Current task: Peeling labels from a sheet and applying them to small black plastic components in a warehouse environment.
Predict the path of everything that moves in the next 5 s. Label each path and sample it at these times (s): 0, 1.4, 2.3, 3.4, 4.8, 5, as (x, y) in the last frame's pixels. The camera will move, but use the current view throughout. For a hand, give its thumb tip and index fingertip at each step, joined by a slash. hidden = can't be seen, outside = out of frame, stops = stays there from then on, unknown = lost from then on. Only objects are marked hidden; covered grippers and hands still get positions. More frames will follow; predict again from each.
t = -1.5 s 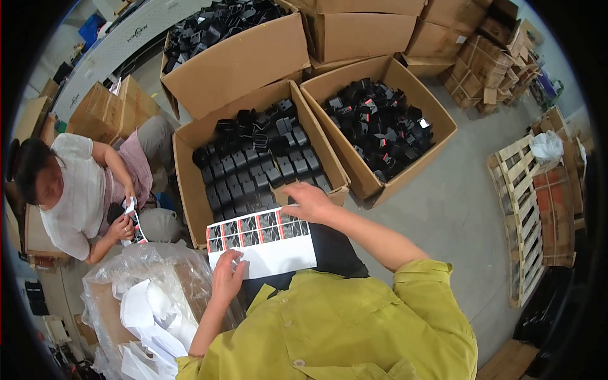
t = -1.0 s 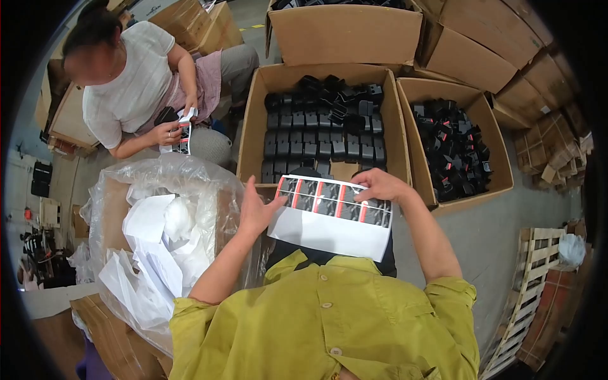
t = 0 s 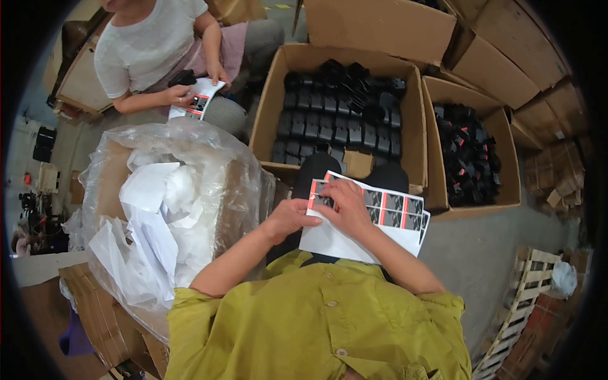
black and red label: (320, 197) hidden (445, 216) (415, 112) (437, 137) (437, 139)
left hand: (320, 221)/(324, 211) (330, 220)/(334, 212) (355, 206)/(345, 188) (362, 154)/(369, 152) (385, 202)/(392, 204) (384, 203)/(390, 205)
right hand: (320, 210)/(327, 196) (349, 198)/(350, 193) (433, 218)/(429, 220) (379, 168)/(381, 163) (418, 183)/(431, 171) (420, 183)/(430, 174)

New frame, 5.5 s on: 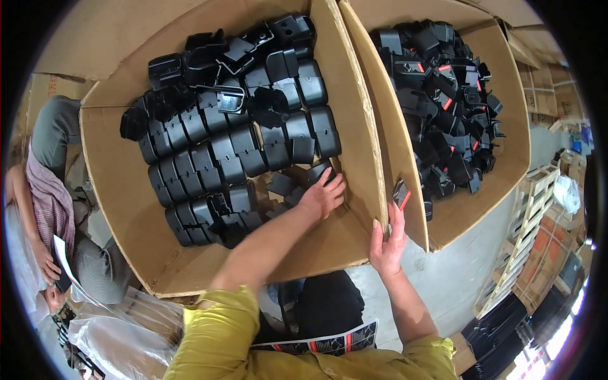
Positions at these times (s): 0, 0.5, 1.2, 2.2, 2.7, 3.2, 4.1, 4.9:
black and red label: (402, 194) (404, 194) (403, 194) (404, 190) (397, 179) outside outside outside
black plastic component: hidden hidden hidden (253, 212) (205, 226) (236, 379) outside outside
left hand: (324, 205)/(333, 193) (253, 224)/(258, 204) (276, 189)/(274, 165) (258, 242)/(258, 216) (204, 229)/(206, 213) (212, 371)/(226, 341) outside outside
right hand: (378, 223)/(394, 201) (379, 222)/(396, 201) (380, 223)/(396, 202) (383, 219)/(397, 199) (380, 210)/(397, 186) outside outside outside

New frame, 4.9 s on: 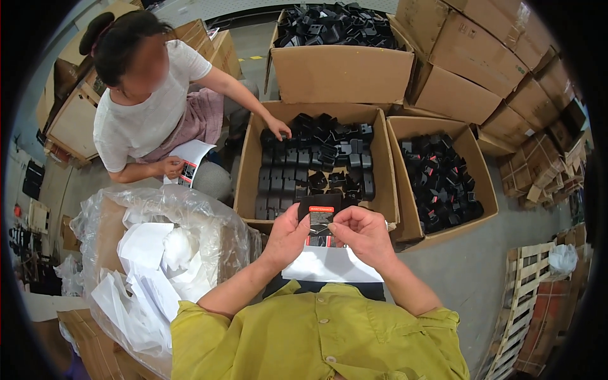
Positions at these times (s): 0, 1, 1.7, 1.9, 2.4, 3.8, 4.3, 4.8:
white label sheet: (333, 260) (333, 260) (333, 260) (333, 260) (333, 260) (334, 252) (331, 248) (332, 256)
left hand: (312, 215)/(319, 208) (312, 219)/(319, 212) (312, 220)/(318, 214) (314, 221)/(319, 213) (317, 219)/(318, 212) (294, 237)/(284, 223) (299, 235)/(298, 231) (310, 242)/(312, 235)
right hand: (332, 227)/(334, 228) (334, 221)/(337, 224) (334, 220)/(336, 225) (334, 219)/(337, 223) (329, 217)/(337, 219) (323, 228)/(327, 219) (332, 216)/(335, 214) (308, 229)/(309, 224)

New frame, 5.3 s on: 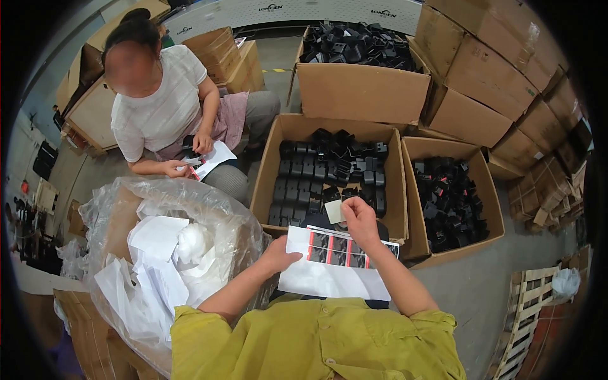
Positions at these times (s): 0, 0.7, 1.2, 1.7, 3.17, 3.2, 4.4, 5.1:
black and red label: (335, 211) (319, 219) (354, 206) (371, 216) (369, 190) (365, 186) (345, 219) (338, 223)
black plastic component: hidden hidden hidden (296, 222) (327, 221) (330, 222) (329, 220) (332, 225)
left hand: (297, 252)/(294, 239) (316, 225)/(317, 215) (296, 186)/(291, 173) (294, 245)/(295, 231) (334, 218)/(333, 201) (335, 222)/(334, 205) (323, 216)/(328, 213) (323, 218)/(330, 217)
right hand: (341, 208)/(341, 210) (336, 218)/(335, 221) (358, 221)/(361, 217) (366, 233)/(372, 220) (358, 212)/(356, 199) (348, 221)/(355, 198) (354, 223)/(356, 225) (346, 226)/(348, 229)

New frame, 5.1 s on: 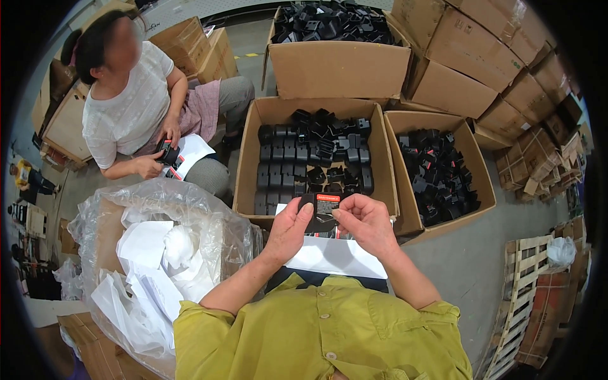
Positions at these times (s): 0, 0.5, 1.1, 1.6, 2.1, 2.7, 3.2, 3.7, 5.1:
black and red label: (327, 209) (325, 210) (323, 209) (323, 209) (317, 201) (367, 187) hidden hidden hidden
black and red label: (307, 232) (307, 232) (307, 232) (307, 232) (307, 232) (307, 232) (307, 232) (307, 232) (317, 211)
black plastic component: (320, 212) (318, 212) (318, 212) (318, 214) (311, 209) (356, 189) hidden hidden hidden
left hand: (311, 206)/(317, 203) (306, 204)/(315, 203) (307, 205)/(315, 202) (308, 209)/(315, 204) (304, 208)/(307, 204) (317, 207)/(312, 192) (291, 229)/(274, 209) (301, 242)/(301, 232) (314, 226)/(315, 210)

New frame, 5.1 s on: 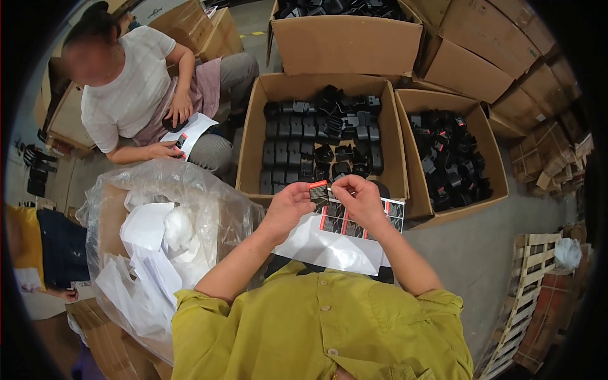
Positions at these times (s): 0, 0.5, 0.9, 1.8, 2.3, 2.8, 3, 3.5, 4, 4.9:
white label sheet: (340, 235) (339, 225) (340, 230) (344, 221) (341, 232) stops
black and red label: (318, 191) (352, 157) (354, 159) (389, 108) (352, 109) (326, 200) (337, 194) (336, 188) (334, 185) (328, 181)
black plastic component: hidden hidden (358, 180) (369, 146) (336, 183) (328, 188) (329, 189) (328, 190) (327, 189) (320, 187)
left hand: (315, 206)/(316, 190) (305, 198)/(290, 168) (317, 221)/(311, 196) (322, 199)/(311, 175) (333, 184)/(341, 176) (319, 191)/(328, 183) (321, 190)/(330, 183) (322, 191)/(331, 183) (322, 191)/(330, 182) (319, 193)/(323, 183)
right hand: (331, 192)/(332, 192) (358, 170)/(361, 165) (364, 178)/(359, 162) (381, 140)/(386, 120) (359, 161)/(359, 129) (336, 204)/(338, 204) (347, 198)/(350, 201) (347, 191)/(350, 194) (345, 190)/(347, 194) (343, 187)/(358, 181)

